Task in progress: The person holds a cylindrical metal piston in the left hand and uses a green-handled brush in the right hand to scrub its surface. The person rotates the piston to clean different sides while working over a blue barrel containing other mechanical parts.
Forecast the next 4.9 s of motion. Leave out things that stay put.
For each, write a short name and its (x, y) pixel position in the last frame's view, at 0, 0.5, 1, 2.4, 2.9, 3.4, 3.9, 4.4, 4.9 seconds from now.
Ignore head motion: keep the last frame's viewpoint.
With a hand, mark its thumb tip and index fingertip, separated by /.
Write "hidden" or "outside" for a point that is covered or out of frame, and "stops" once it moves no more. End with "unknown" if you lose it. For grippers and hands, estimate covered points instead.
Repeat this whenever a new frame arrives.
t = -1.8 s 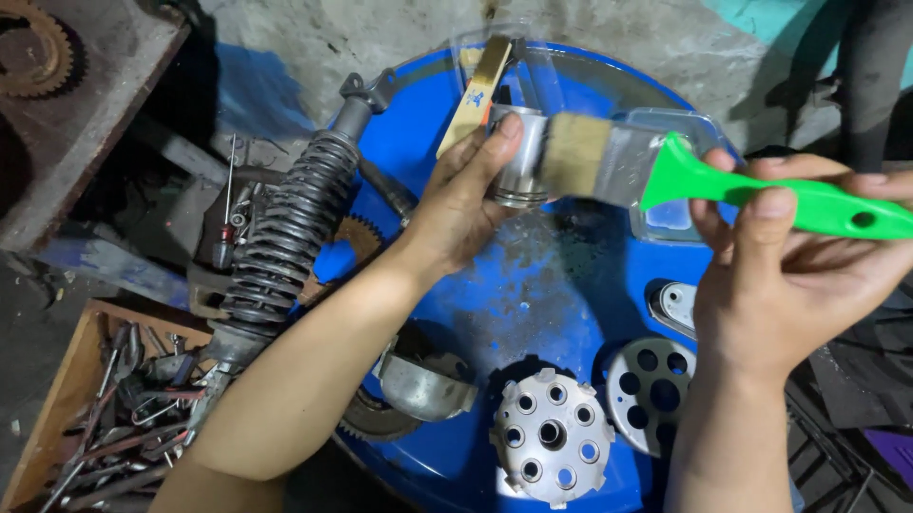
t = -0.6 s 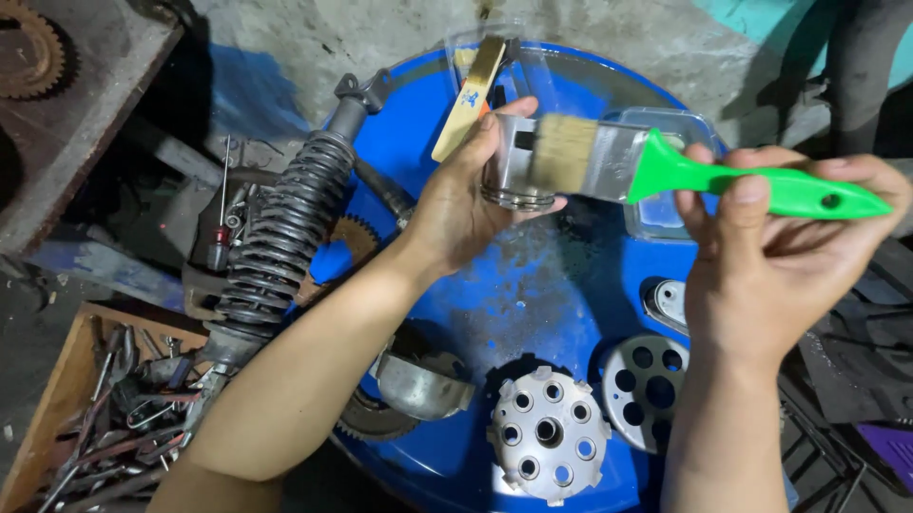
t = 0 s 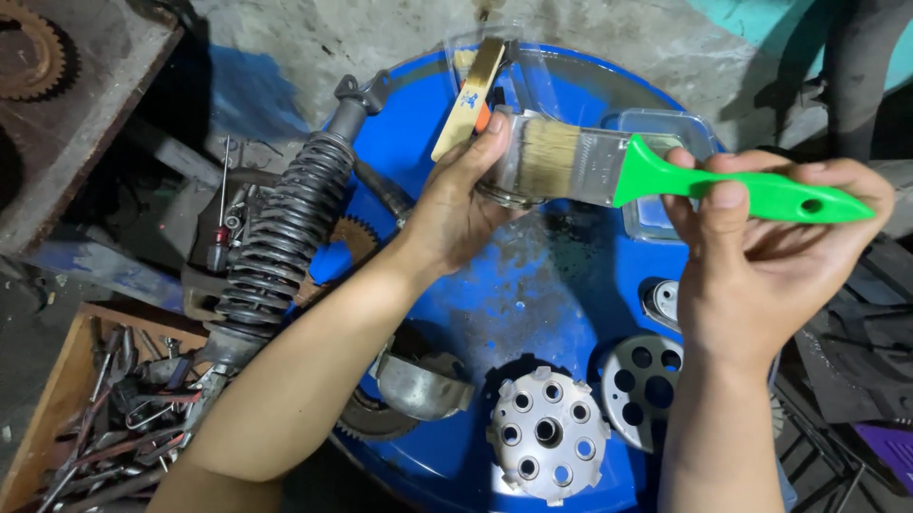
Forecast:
silver metal piston: (514, 160) (519, 155) (519, 150) (508, 141) (515, 148) (517, 141) (509, 161) stops
green-handled paintbrush: (688, 181) (726, 175) (647, 210) (676, 198) (655, 213) (710, 193) (709, 202) (713, 196) (731, 192)
left hand: (500, 123)/(524, 123) (502, 128)/(528, 123) (481, 116)/(521, 108) (485, 114)/(506, 98) (490, 118)/(518, 98) (500, 125)/(514, 102) (554, 193)/(526, 131) (565, 208)/(541, 127) (563, 206)/(529, 122)
right hand: (726, 189)/(805, 181) (762, 168)/(839, 178) (659, 213)/(754, 220) (710, 192)/(791, 209) (674, 210)/(765, 233) (727, 191)/(812, 221) (731, 204)/(819, 235) (749, 193)/(830, 208) (775, 190)/(851, 202)

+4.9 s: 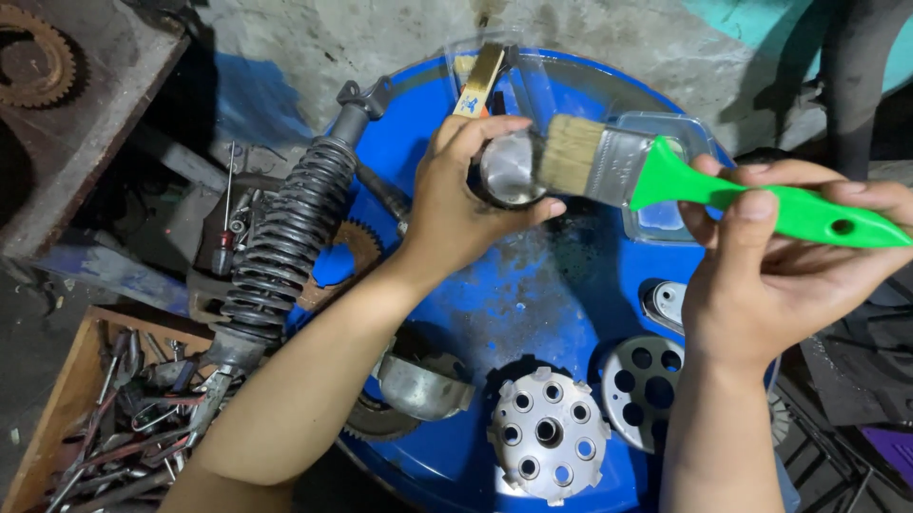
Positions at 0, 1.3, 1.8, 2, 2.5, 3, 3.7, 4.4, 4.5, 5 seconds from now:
silver metal piston: (511, 168) (527, 183) (535, 192) (526, 188) (525, 186) (528, 183) (526, 177) stops
green-handled paintbrush: (720, 192) (628, 251) (726, 189) (666, 223) (689, 223) (725, 188) (719, 199) (699, 208) (718, 201) (705, 212)
left hand: (559, 208)/(526, 126) (535, 214)/(546, 140) (533, 224)/(552, 153) (536, 225)/(539, 142) (533, 226)/(543, 144) (538, 221)/(545, 144) stops
right hand: (763, 191)/(836, 202) (632, 278)/(673, 260) (758, 178)/(814, 186) (677, 224)/(732, 231) (698, 213)/(767, 216) (753, 171)/(803, 176) (731, 184)/(788, 191) (717, 196)/(779, 198) (732, 193)/(793, 197) (718, 197)/(789, 205)

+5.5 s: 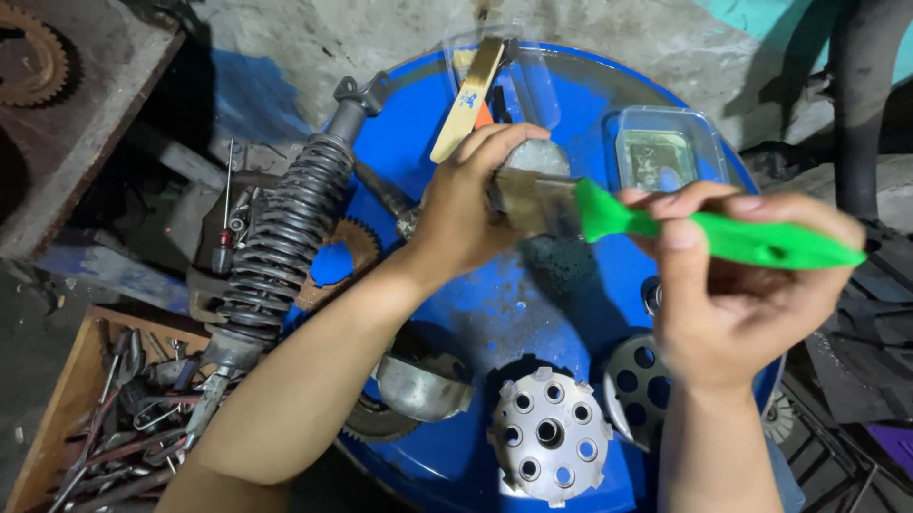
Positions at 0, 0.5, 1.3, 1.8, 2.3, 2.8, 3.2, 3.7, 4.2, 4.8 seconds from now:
green-handled paintbrush: (671, 225) (700, 218) (606, 287) (687, 221) (686, 217) (625, 240) (633, 235) (616, 243) (620, 241) (631, 238)
right hand: (681, 216)/(751, 217) (710, 205)/(787, 227) (604, 316)/(633, 306) (696, 225)/(772, 237) (683, 226)/(736, 226) (638, 310)/(639, 275) (640, 285)/(643, 276) (633, 315)/(629, 292) (636, 310)/(633, 290) (646, 306)/(646, 282)

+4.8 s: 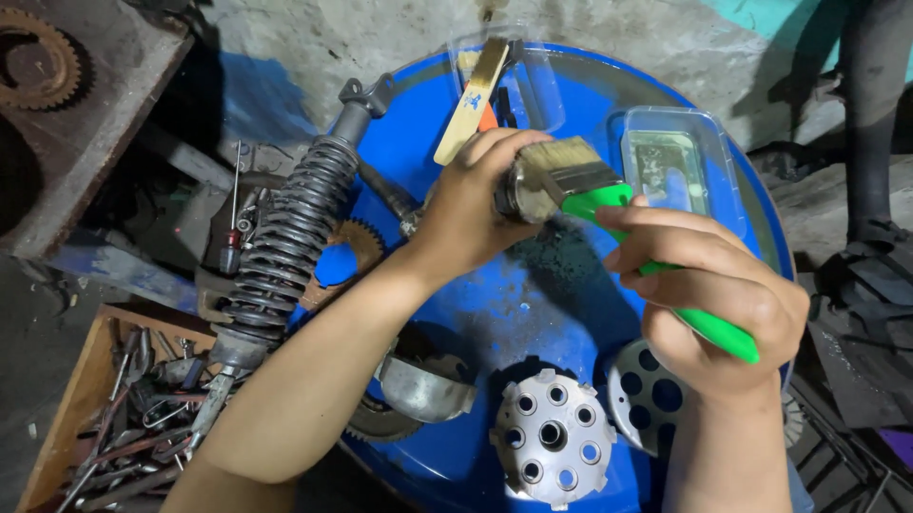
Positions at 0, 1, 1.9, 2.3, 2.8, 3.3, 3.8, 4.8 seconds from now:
green-handled paintbrush: (631, 239) (677, 229) (712, 200) (692, 199) (758, 167) (639, 253) (638, 247) (628, 282)
left hand: (540, 224)/(548, 140) (549, 215)/(543, 134) (546, 212)/(542, 138) (553, 212)/(542, 137) (548, 204)/(535, 132) (549, 207)/(537, 146) (542, 212)/(542, 149) (543, 212)/(538, 139)
right hand: (646, 308)/(646, 284) (674, 229)/(755, 213) (715, 182)/(737, 169) (696, 199)/(705, 173) (798, 170)/(852, 156) (657, 276)/(704, 258) (651, 277)/(682, 271) (636, 333)/(642, 310)

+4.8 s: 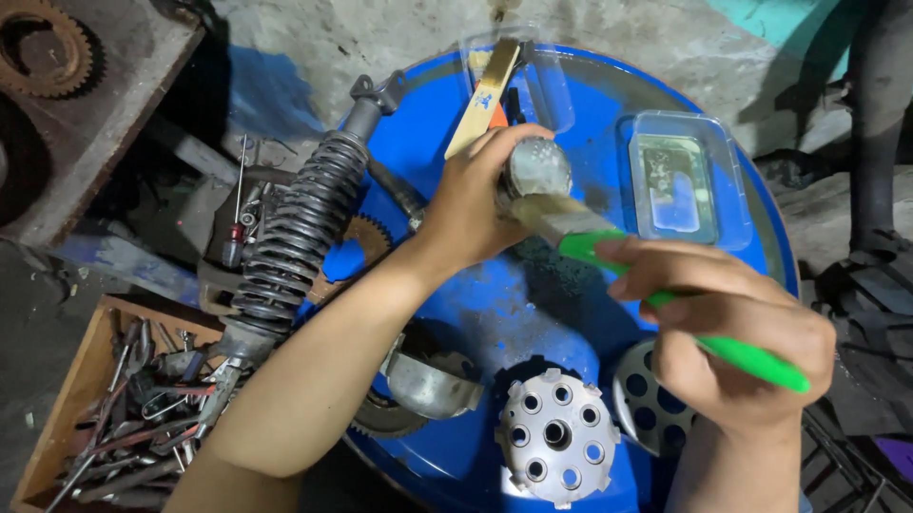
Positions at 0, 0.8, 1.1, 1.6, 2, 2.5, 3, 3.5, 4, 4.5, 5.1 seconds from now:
green-handled paintbrush: (645, 282) (682, 234) (699, 252) (694, 247) (705, 261) (678, 271) (675, 261) (655, 245) (641, 247) (634, 253) (645, 258)
left hand: (555, 212)/(553, 139) (559, 231)/(557, 143) (559, 223)/(557, 146) (568, 225)/(560, 135) (559, 217)/(545, 109) (557, 211)/(546, 108) (561, 229)/(561, 124) (566, 224)/(544, 101) (563, 221)/(530, 88) (563, 223)/(525, 86) (569, 222)/(520, 83)
right hand: (653, 333)/(659, 311) (701, 277)/(725, 269) (709, 289)/(736, 280) (704, 279)/(723, 282) (712, 284)/(726, 297) (685, 306)/(690, 323) (682, 315)/(688, 310) (664, 329)/(666, 286) (661, 335)/(656, 298) (667, 339)/(649, 322) (657, 322)/(676, 333)

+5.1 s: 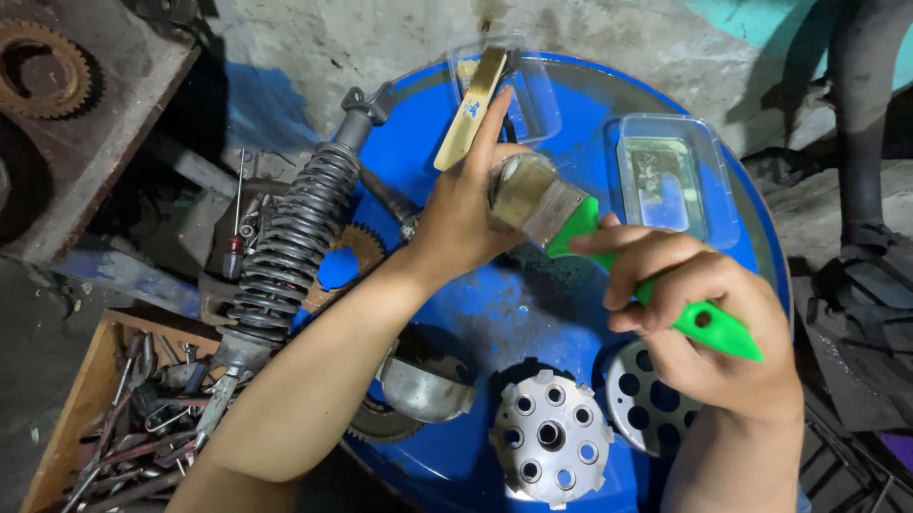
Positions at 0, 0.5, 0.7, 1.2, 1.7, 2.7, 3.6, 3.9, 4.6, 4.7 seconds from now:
silver metal piston: (522, 191) (519, 189) (523, 187) (522, 193) (531, 194) (530, 204) (459, 150) (457, 149) stops
green-handled paintbrush: (619, 256) (671, 239) (693, 224) (716, 209) (727, 203) (680, 251) (611, 115) (539, 106) (528, 115) (528, 117)
left hand: (554, 224)/(501, 92) (554, 227)/(509, 97) (554, 231)/(535, 123) (557, 232)/(530, 115) (563, 231)/(536, 115) (555, 244)/(553, 166) (513, 160)/(458, 101) (512, 157)/(454, 101) (506, 155)/(449, 96) (506, 155)/(446, 96)
right hand: (633, 318)/(650, 327) (689, 266)/(756, 251) (717, 242)/(788, 235) (757, 210)/(826, 215) (763, 213)/(841, 185) (725, 266)/(799, 248) (596, 135)/(614, 141) (590, 144)/(561, 145) (545, 152)/(530, 145) (539, 159)/(525, 147)

